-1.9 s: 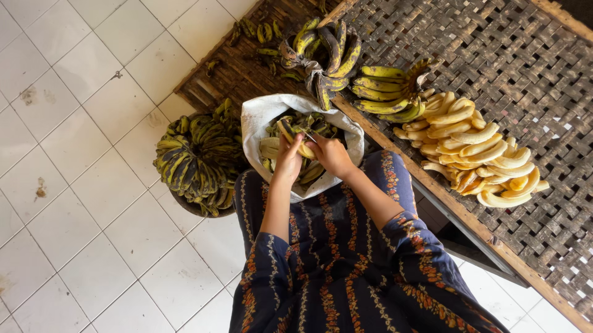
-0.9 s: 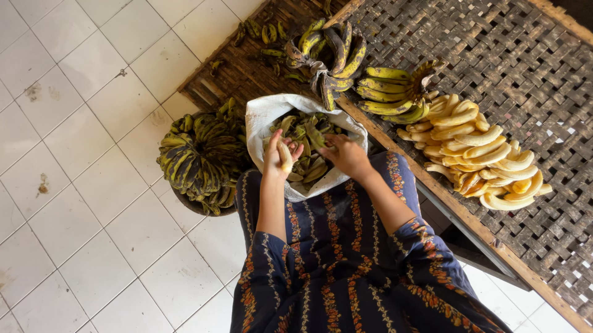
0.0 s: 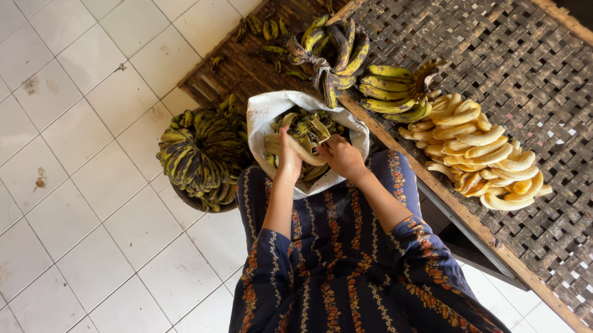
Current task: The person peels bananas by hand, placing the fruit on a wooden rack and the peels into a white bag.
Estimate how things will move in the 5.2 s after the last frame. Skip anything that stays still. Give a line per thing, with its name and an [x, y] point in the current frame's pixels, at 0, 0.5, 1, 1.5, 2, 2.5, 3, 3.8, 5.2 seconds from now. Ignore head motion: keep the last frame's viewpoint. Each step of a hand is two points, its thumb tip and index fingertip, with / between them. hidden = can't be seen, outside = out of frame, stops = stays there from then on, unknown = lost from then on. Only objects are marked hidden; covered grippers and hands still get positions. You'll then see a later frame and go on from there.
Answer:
knife with teal handle: [323, 146] [310, 157] [293, 170] [299, 166] [337, 159] [319, 157] [478, 143] [421, 128] hidden
banana: [302, 153] [296, 154] [280, 157] [282, 158] [297, 158] [309, 150] [480, 134] hidden hidden
banana: hidden hidden hidden hidden hidden hidden hidden [394, 102] [317, 144]
left hand: [282, 130]/[287, 127] [276, 131]/[281, 125] [264, 140]/[268, 131] [268, 143]/[272, 141] [288, 139]/[296, 134] [294, 143]/[300, 144] [320, 148]/[318, 141] [304, 139]/[304, 132] [319, 149]/[318, 136]
right hand: [318, 148]/[325, 145] [341, 155]/[341, 144] [300, 176]/[288, 161] [299, 175]/[292, 162] [306, 144]/[299, 133] [310, 158]/[308, 148] [474, 144]/[482, 138] [392, 106]/[403, 99] [327, 128]/[328, 131]

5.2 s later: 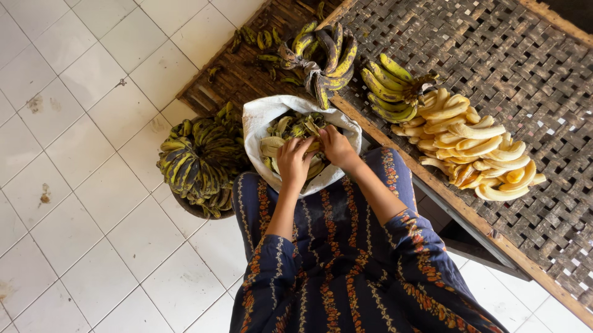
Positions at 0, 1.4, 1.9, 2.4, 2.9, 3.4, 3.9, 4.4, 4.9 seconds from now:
knife with teal handle: hidden [327, 168] [311, 169] [295, 170] [324, 163] [351, 156] [324, 165] [305, 169] [346, 146]
banana: [311, 145] [301, 153] [277, 155] [279, 161] [286, 163] [301, 155] [299, 164] [296, 172] [333, 137]
left hand: [314, 150]/[312, 138] [310, 155]/[299, 122] [265, 136]/[269, 129] [261, 147]/[266, 141] [275, 151]/[281, 146] [299, 142]/[303, 137] [294, 146]/[296, 146] [282, 153]/[290, 156] [318, 150]/[318, 151]
right hand: [321, 129]/[322, 133] [315, 138]/[313, 151] [314, 149]/[315, 134] [295, 176]/[285, 161] [296, 169]/[287, 151] [311, 151]/[307, 132] [321, 183]/[313, 157] [301, 184]/[297, 163] [334, 135]/[334, 139]

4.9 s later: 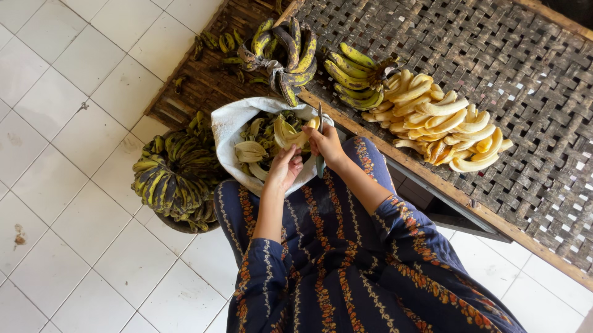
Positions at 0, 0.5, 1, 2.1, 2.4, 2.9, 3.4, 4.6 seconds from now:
knife with teal handle: [321, 139] [307, 133] [306, 134] [324, 137] [323, 137] [317, 135] [320, 139] [328, 135]
left hand: [293, 145]/[294, 146] [290, 146]/[294, 145] [290, 145]/[293, 146] [295, 143]/[286, 135] [294, 143]/[290, 138] [291, 143]/[285, 142] [292, 144]/[283, 136] [287, 143]/[284, 136]
right hand: [306, 129]/[307, 133] [296, 142]/[297, 136] [295, 144]/[296, 138] [309, 128]/[305, 129] [307, 131]/[304, 131] [302, 135]/[300, 133] [305, 132]/[302, 132] [314, 128]/[312, 125]

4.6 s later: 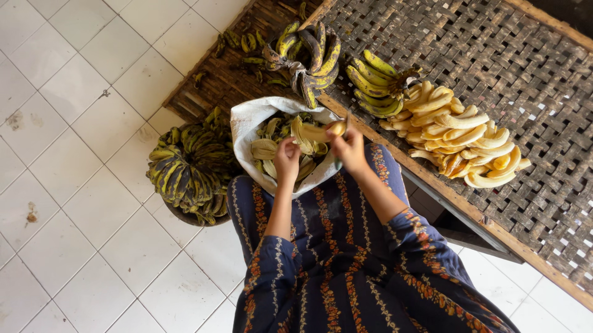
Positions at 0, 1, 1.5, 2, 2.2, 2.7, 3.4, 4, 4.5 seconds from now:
knife with teal handle: [342, 141] [407, 130] [382, 126] [358, 139] [350, 143] [332, 153] [303, 144] [322, 152] [297, 163]
banana: hidden [389, 110] [368, 135] [292, 139] [292, 141] [294, 139] [289, 152] [295, 155] [271, 156]
left hand: [299, 146]/[297, 138] [294, 148]/[289, 137] [317, 153]/[320, 142] [295, 145]/[284, 133] [293, 143]/[286, 133] [299, 143]/[293, 133] [283, 141]/[281, 131] [301, 158]/[294, 128] [255, 141]/[261, 133]
right hand: [329, 132]/[327, 129] [385, 116]/[386, 105] [367, 116]/[361, 122] [297, 138]/[293, 117] [300, 142]/[301, 125] [316, 128]/[313, 132] [295, 150]/[296, 151] [313, 134]/[307, 143] [297, 162]/[289, 155]

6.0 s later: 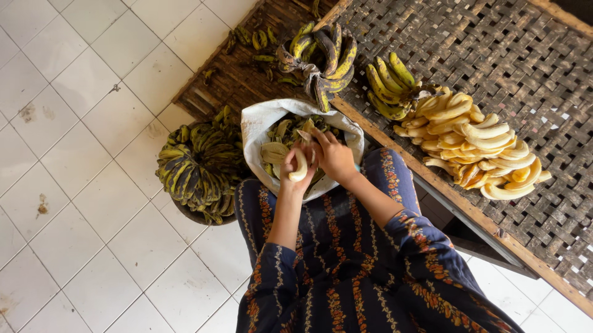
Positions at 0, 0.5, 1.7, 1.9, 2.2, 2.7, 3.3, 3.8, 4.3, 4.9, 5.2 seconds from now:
knife with teal handle: [326, 149] hidden [387, 120] [382, 127] [374, 139] [358, 164] hidden hidden [324, 149] [310, 155] [302, 158]
banana: [300, 165] [385, 102] hidden hidden hidden hidden hidden hidden hidden hidden hidden
banana: hidden hidden [355, 90] [399, 81] [351, 106] [325, 126] [324, 134] [290, 137] [301, 130] [277, 145] [272, 145]
left hand: [291, 148]/[298, 143] [307, 148]/[306, 142] [305, 143]/[304, 137] [318, 140]/[318, 133] [321, 127]/[338, 122] [327, 139]/[319, 133] [330, 137]/[322, 121] [266, 124]/[286, 127] [302, 133]/[299, 116] [274, 129]/[273, 118] [269, 122]/[274, 131]
right hand: [309, 146]/[310, 128] [392, 116]/[392, 112] [371, 102]/[376, 96] [384, 95]/[388, 94] [354, 120]/[344, 120] [326, 139]/[335, 115] [337, 120]/[333, 127] [301, 149]/[307, 136] [317, 126]/[313, 136] [314, 141]/[315, 138] [295, 163]/[285, 152]

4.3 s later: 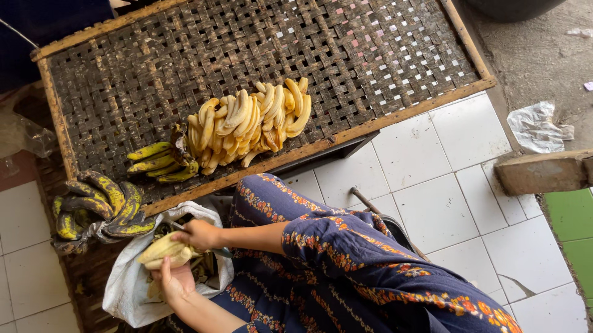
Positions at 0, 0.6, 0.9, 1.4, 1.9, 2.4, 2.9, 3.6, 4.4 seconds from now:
knife with teal handle: [199, 239] [192, 259] [188, 270] [191, 268] [218, 246] [230, 183] [199, 254] [202, 259] [204, 265]
banana: [165, 254] [169, 281] [167, 286] [168, 285] [175, 277] [197, 234] [209, 249] [193, 267] [205, 271]
left hand: [165, 258]/[151, 249] [151, 279]/[141, 272] [142, 278]/[154, 278] [149, 282]/[159, 282] [157, 270]/[162, 264] [190, 225]/[187, 205] [183, 231]/[195, 231] [186, 255]/[178, 248] [191, 265]/[183, 265]
right hand: [170, 239]/[183, 241] [178, 253]/[182, 245] [186, 283]/[174, 285] [188, 285]/[181, 285] [186, 273]/[167, 269] [195, 198]/[181, 180] [210, 264]/[186, 252] [189, 256]/[183, 251] [209, 283]/[201, 273]

